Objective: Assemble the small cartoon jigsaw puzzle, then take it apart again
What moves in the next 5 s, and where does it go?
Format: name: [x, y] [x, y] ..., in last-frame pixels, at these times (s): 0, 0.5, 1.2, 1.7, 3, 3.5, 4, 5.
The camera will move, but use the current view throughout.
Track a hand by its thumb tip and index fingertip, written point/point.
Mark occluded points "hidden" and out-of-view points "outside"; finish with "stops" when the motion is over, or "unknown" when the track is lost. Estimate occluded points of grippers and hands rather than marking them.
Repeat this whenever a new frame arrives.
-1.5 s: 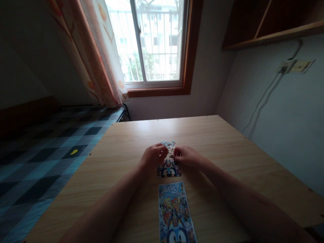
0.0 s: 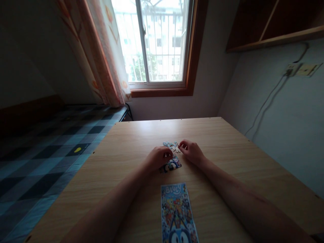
left hand: [170, 156]/[172, 157] [166, 146]/[168, 146] [163, 145]/[165, 146] [154, 138]/[154, 147] [164, 161]/[165, 158] [164, 163]/[163, 161] [162, 162]/[162, 162] [163, 160]/[167, 160]
right hand: [179, 147]/[179, 148] [177, 148]/[176, 148] [179, 146]/[177, 145] [172, 156]/[172, 157] [180, 154]/[182, 157] [180, 164]/[181, 162] [179, 161]/[178, 160] [177, 159]/[174, 158]

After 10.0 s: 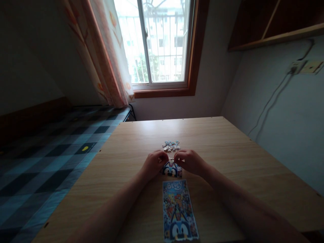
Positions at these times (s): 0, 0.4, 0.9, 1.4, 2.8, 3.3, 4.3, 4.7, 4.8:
small jigsaw piece: [173, 160] [174, 159] [179, 149] [178, 146] [179, 146] hidden hidden hidden hidden
small jigsaw piece: [168, 161] [168, 160] [164, 157] [162, 153] [163, 149] hidden hidden hidden hidden
left hand: [166, 159]/[167, 161] [166, 158]/[168, 161] [163, 156]/[165, 158] [161, 153]/[162, 153] [163, 149]/[165, 149] [163, 167]/[166, 166] [162, 165]/[165, 167] [162, 163]/[165, 166] [162, 163]/[165, 165]
right hand: [177, 160]/[176, 164] [176, 160]/[176, 161] [180, 150]/[181, 151] [179, 147]/[180, 147] [179, 146]/[182, 152] [177, 174]/[181, 168] [180, 165]/[178, 166] stops

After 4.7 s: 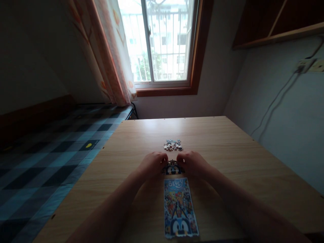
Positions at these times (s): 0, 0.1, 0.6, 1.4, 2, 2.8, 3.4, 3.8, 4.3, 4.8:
small jigsaw piece: hidden hidden [167, 160] [167, 155] [167, 155] [168, 156] [168, 156] [169, 153] hidden hidden
left hand: [163, 161]/[166, 164] [164, 161]/[166, 163] [165, 158]/[165, 161] [165, 154]/[165, 155] [166, 154]/[164, 156] [165, 155]/[165, 156] [164, 157]/[165, 158] [167, 155]/[169, 155] [167, 161]/[165, 160] [166, 166]/[164, 164]
right hand: [181, 161]/[180, 164] [181, 162]/[180, 164] [180, 161]/[180, 163] [178, 156]/[178, 156] [177, 159]/[174, 158] [174, 163]/[174, 163] [181, 158]/[179, 161] [174, 159]/[173, 157] [178, 164]/[181, 164] [179, 170]/[178, 164]

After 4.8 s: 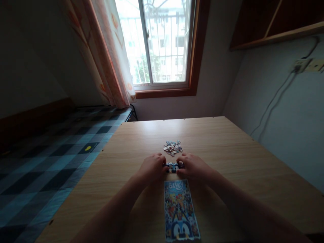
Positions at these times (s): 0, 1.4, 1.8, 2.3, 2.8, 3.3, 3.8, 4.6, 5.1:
left hand: [166, 168]/[164, 166] [169, 160]/[172, 160] [171, 160]/[174, 158] [172, 158]/[173, 157] [170, 158]/[172, 156] [166, 154]/[168, 151] [163, 150]/[165, 144] [170, 155]/[171, 154] [166, 152]/[168, 153]
right hand: [179, 171]/[178, 166] [176, 160]/[174, 160] [175, 160]/[175, 160] [175, 158]/[175, 159] [176, 157]/[176, 158] [178, 152]/[178, 154] [179, 151]/[177, 150] [176, 154]/[173, 154] [178, 153]/[175, 152]

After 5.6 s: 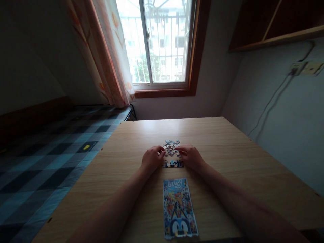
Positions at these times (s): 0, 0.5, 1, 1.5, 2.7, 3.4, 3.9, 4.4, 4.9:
left hand: [164, 152]/[165, 152] [163, 160]/[163, 161] [165, 162]/[166, 164] [165, 162]/[166, 166] [163, 159]/[166, 159] [163, 154]/[166, 155] [164, 153]/[167, 151] [161, 165]/[163, 166] [162, 164]/[165, 166]
right hand: [181, 152]/[175, 149] [180, 156]/[177, 157] [178, 164]/[177, 164] [178, 162]/[177, 164] [179, 157]/[177, 159] [182, 152]/[178, 153] [181, 155]/[176, 154] [183, 164]/[180, 162] [184, 163]/[181, 162]

